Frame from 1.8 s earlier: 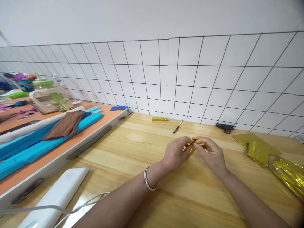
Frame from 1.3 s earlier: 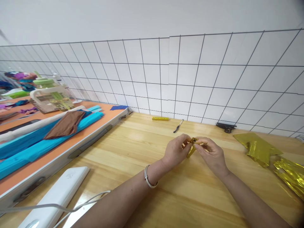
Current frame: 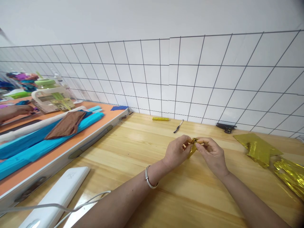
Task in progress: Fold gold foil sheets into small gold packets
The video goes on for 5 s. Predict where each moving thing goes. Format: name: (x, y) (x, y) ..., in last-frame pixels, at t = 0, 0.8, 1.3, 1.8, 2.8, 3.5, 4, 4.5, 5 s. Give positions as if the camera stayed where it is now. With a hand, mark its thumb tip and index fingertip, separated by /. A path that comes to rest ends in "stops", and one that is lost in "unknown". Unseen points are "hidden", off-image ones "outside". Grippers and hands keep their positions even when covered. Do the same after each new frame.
folded gold foil packet: (193, 146) (194, 144) (194, 144) (195, 144) (194, 147) (191, 150) (190, 144) (189, 135) (196, 139)
left hand: (190, 146)/(192, 144) (193, 146)/(192, 144) (192, 146)/(192, 143) (193, 146)/(192, 145) (189, 145)/(196, 139) (190, 144)/(193, 144) (185, 138)/(185, 138) (177, 131)/(174, 126) (184, 146)/(184, 141)
right hand: (198, 145)/(198, 143) (197, 146)/(197, 143) (197, 146)/(197, 143) (198, 145)/(198, 142) (200, 145)/(200, 138) (198, 147)/(198, 141) (189, 151)/(190, 140) (199, 144)/(200, 137) (203, 141)/(204, 132)

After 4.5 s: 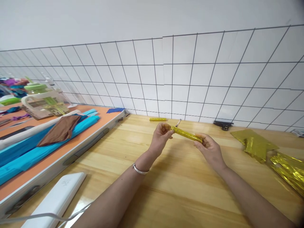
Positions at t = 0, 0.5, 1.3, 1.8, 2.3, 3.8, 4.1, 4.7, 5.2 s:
folded gold foil packet: (186, 134) (193, 138) (190, 149) (192, 153) (192, 155) (191, 154) (191, 155) (191, 151) (192, 148)
left hand: (174, 131)/(170, 126) (181, 145)/(181, 141) (193, 157)/(192, 153) (189, 148)/(194, 141) (190, 149)/(193, 148) (189, 147)/(192, 147) (192, 147)/(191, 146) (190, 155)/(188, 153) (188, 155)/(188, 154)
right hand: (196, 143)/(197, 135) (199, 140)/(201, 130) (193, 149)/(193, 140) (197, 152)/(197, 144) (198, 154)/(196, 146) (198, 154)/(196, 145) (197, 153)/(196, 144) (193, 157)/(192, 146) (190, 161)/(191, 157)

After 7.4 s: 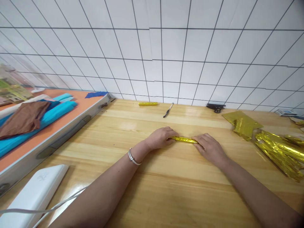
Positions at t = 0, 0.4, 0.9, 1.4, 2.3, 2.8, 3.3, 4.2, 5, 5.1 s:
folded gold foil packet: (183, 139) (185, 140) (189, 139) (195, 149) (191, 152) (192, 158) (192, 159) (195, 154) (195, 144) (196, 145)
left hand: (175, 140)/(180, 137) (176, 142)/(180, 139) (176, 143)/(183, 139) (193, 157)/(196, 152) (201, 163)/(192, 160) (204, 171)/(193, 167) (202, 172)/(192, 167) (194, 163)/(193, 158) (195, 148)/(194, 142) (195, 149)/(195, 142)
right hand: (197, 144)/(192, 138) (196, 145)/(195, 136) (196, 145)/(197, 132) (195, 152)/(193, 146) (200, 158)/(196, 154) (203, 159)/(200, 162) (203, 159)/(201, 164) (201, 156)/(196, 152) (195, 150)/(193, 145) (195, 149)/(193, 146)

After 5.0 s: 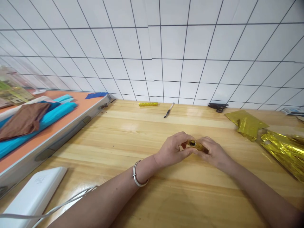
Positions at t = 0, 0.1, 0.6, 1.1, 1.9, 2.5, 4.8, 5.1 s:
folded gold foil packet: (197, 146) (197, 146) (197, 143) (191, 142) (176, 120) (151, 106) stops
creased gold foil sheet: (248, 128) (248, 128) (248, 128) (248, 128) (248, 128) (248, 128) (250, 122) (222, 118)
left hand: (196, 150)/(195, 143) (197, 151)/(196, 144) (189, 143)/(193, 139) (178, 142)/(180, 139) (165, 124)/(164, 121) (145, 109)/(144, 106) (144, 108)/(138, 102) (179, 115)/(176, 107)
right hand: (196, 151)/(195, 146) (196, 151)/(194, 147) (198, 148)/(197, 141) (199, 147)/(197, 140) (200, 145)/(199, 134) (199, 146)/(196, 141) (246, 129)/(254, 121) (214, 136)/(214, 123)

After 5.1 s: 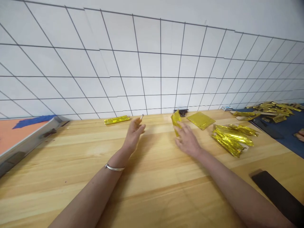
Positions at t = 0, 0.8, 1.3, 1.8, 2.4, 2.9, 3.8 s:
creased gold foil sheet: (176, 122) (161, 141) (158, 147) (155, 156) (152, 156) (152, 155) (154, 153)
left hand: (144, 126)/(141, 118) (154, 142)/(157, 141) (144, 144)/(153, 142) (148, 169)/(153, 167) (143, 165)/(142, 167) (142, 162)/(148, 153) (147, 153)/(151, 151)
right hand: (177, 138)/(175, 127) (170, 148)/(167, 143) (169, 149)/(166, 147) (167, 152)/(165, 152) (169, 150)/(170, 149) (171, 148)/(165, 142) (165, 156)/(166, 149)

